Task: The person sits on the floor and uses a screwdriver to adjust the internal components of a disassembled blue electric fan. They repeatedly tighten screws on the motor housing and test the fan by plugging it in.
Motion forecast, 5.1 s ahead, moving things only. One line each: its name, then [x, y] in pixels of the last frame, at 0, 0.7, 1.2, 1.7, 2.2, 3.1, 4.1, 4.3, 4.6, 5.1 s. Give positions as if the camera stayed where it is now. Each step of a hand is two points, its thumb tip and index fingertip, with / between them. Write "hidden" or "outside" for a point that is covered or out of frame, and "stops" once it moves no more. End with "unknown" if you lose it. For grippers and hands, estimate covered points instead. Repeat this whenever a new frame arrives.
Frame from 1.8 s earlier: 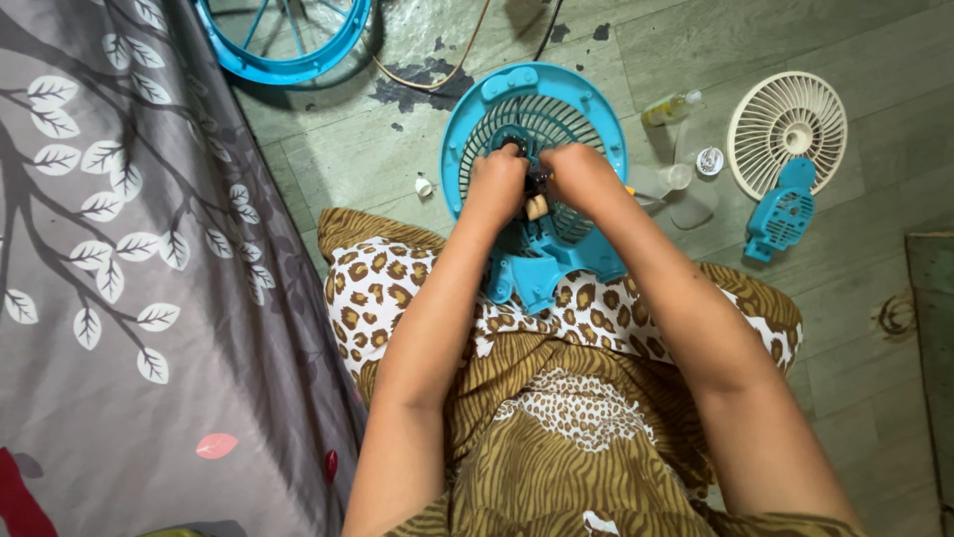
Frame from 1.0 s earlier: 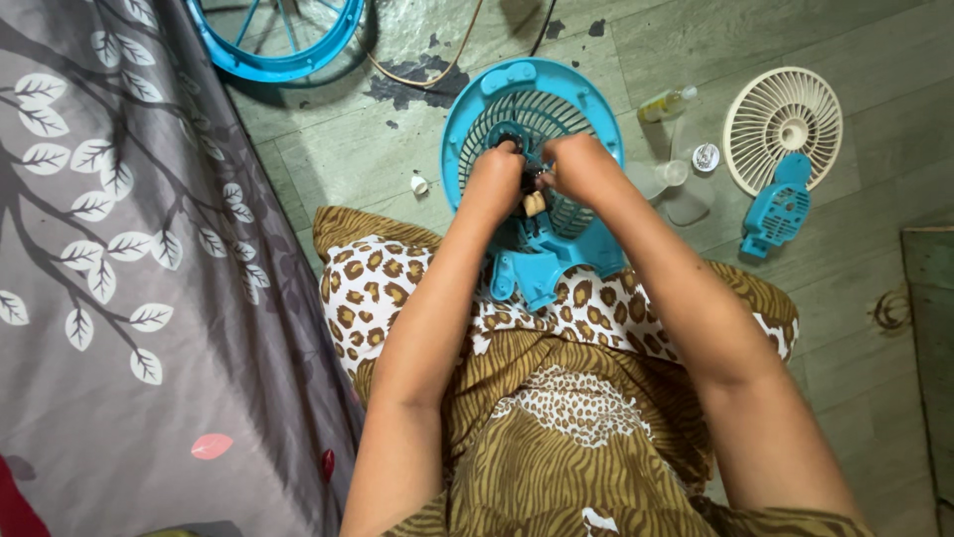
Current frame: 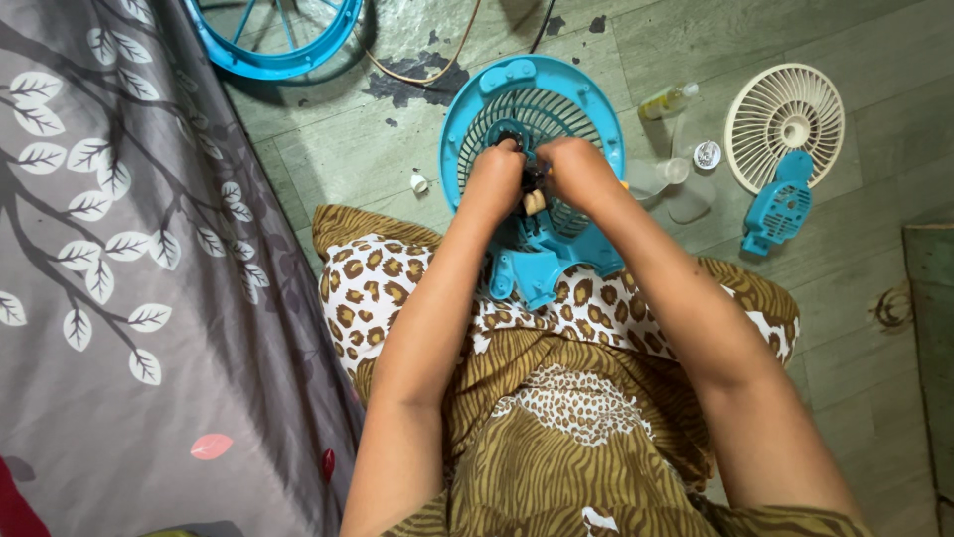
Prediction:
orange-handled screwdriver: [625, 183] [625, 183] [625, 183] [625, 183] [625, 183] [625, 183] [588, 150] [552, 130] [471, 78] [474, 82]
left hand: [513, 175]/[518, 169] [515, 178]/[516, 171] [514, 178]/[516, 172] [512, 177]/[515, 171] [516, 180]/[517, 172] [518, 178]/[519, 170] [585, 183]/[588, 166] [544, 163]/[549, 154] [475, 121]/[486, 118] [474, 119]/[484, 119]
right hand: [548, 175]/[546, 165] [543, 173]/[550, 164] [545, 173]/[551, 165] [541, 170]/[555, 167] [546, 171]/[555, 166] [549, 171]/[547, 162] [647, 94]/[626, 88] [607, 109]/[587, 107] [532, 157]/[549, 162] [532, 160]/[531, 160]

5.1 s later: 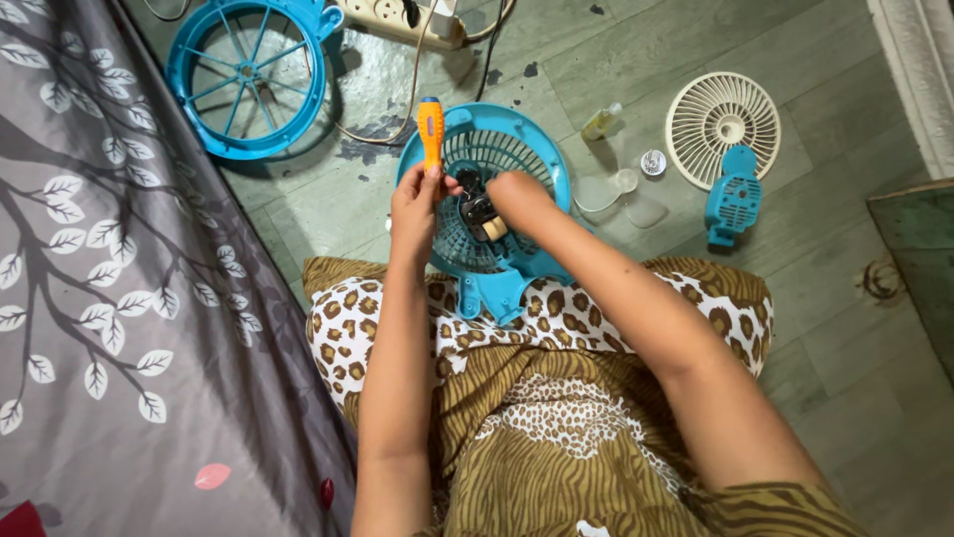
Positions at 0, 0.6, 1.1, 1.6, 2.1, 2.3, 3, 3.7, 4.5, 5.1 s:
orange-handled screwdriver: [431, 139] [454, 148] [467, 154] [465, 156] [415, 140] [399, 136] [403, 138] [458, 168] stops
left hand: [432, 167]/[444, 166] [454, 173]/[463, 174] [467, 176]/[473, 181] [466, 176]/[472, 181] [422, 165]/[434, 163] [408, 164]/[420, 161] [413, 165]/[425, 165] [460, 186]/[463, 198] [458, 186]/[457, 197] [454, 186]/[453, 196]
right hand: [501, 196]/[501, 197] [500, 199]/[503, 193] [505, 195]/[503, 193] [506, 191]/[504, 189] [527, 175]/[524, 179] [491, 201]/[503, 197] [490, 199]/[498, 192] [508, 201]/[506, 193] [505, 200]/[505, 195] [506, 208]/[513, 204]

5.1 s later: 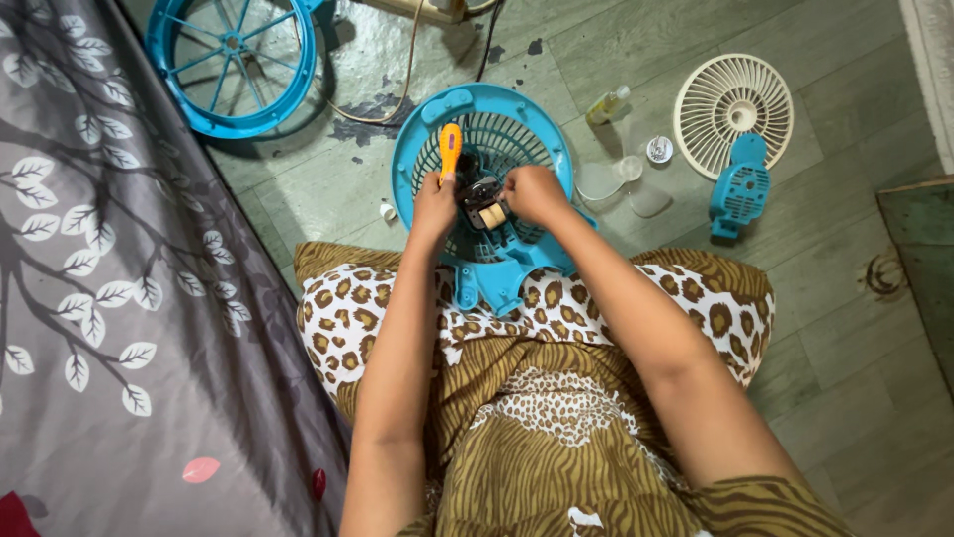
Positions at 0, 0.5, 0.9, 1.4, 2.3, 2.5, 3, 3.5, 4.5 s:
orange-handled screwdriver: [449, 154] [446, 155] [447, 150] [447, 146] [502, 157] [552, 162] [566, 188] [552, 188] [548, 177]
left hand: [449, 173]/[447, 183] [445, 174]/[446, 188] [447, 172]/[452, 186] [447, 168]/[455, 180] [488, 181]/[498, 184] [510, 190]/[512, 160] [497, 199]/[494, 182] stops
right hand: [502, 196]/[509, 192] [503, 191]/[508, 191] [505, 177]/[499, 168] [495, 181]/[492, 178] [511, 156]/[508, 141] [554, 157]/[558, 142] [565, 187]/[581, 167] [550, 187]/[566, 168] [544, 178]/[559, 158]

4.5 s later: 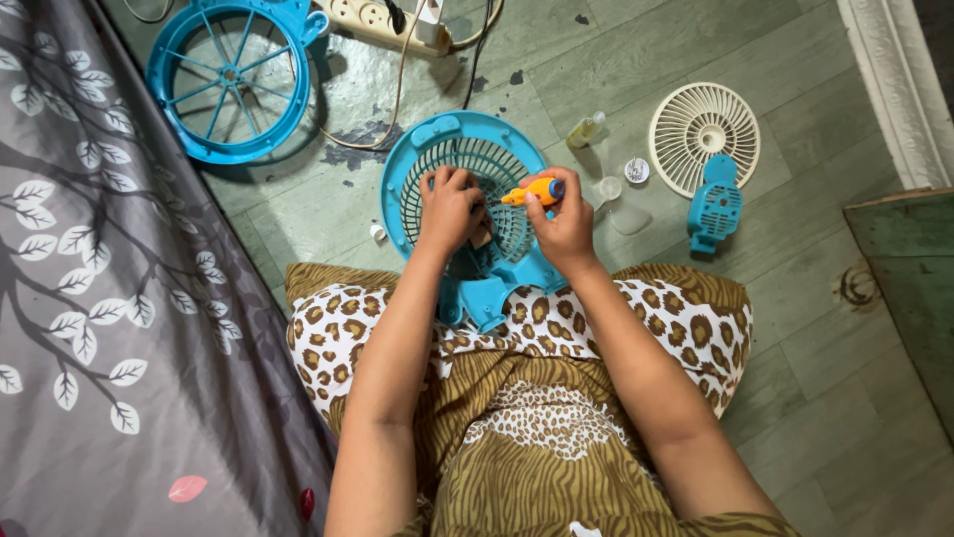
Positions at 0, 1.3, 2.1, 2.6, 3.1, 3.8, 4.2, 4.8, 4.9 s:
orange-handled screwdriver: [532, 192] [544, 187] [523, 194] [520, 184] [513, 178] [516, 173] stops
left hand: [481, 210]/[480, 204] [482, 209]/[481, 202] [482, 209]/[482, 203] [465, 185]/[461, 153] [435, 192]/[429, 168] [516, 191]/[508, 161] stops
right hand: [528, 193]/[542, 174] [549, 181]/[561, 168] [514, 199]/[527, 178] [501, 184]/[515, 157] [499, 181]/[515, 159] [495, 178]/[521, 148] [500, 181]/[534, 160] [503, 189]/[533, 164] [508, 196]/[525, 160]

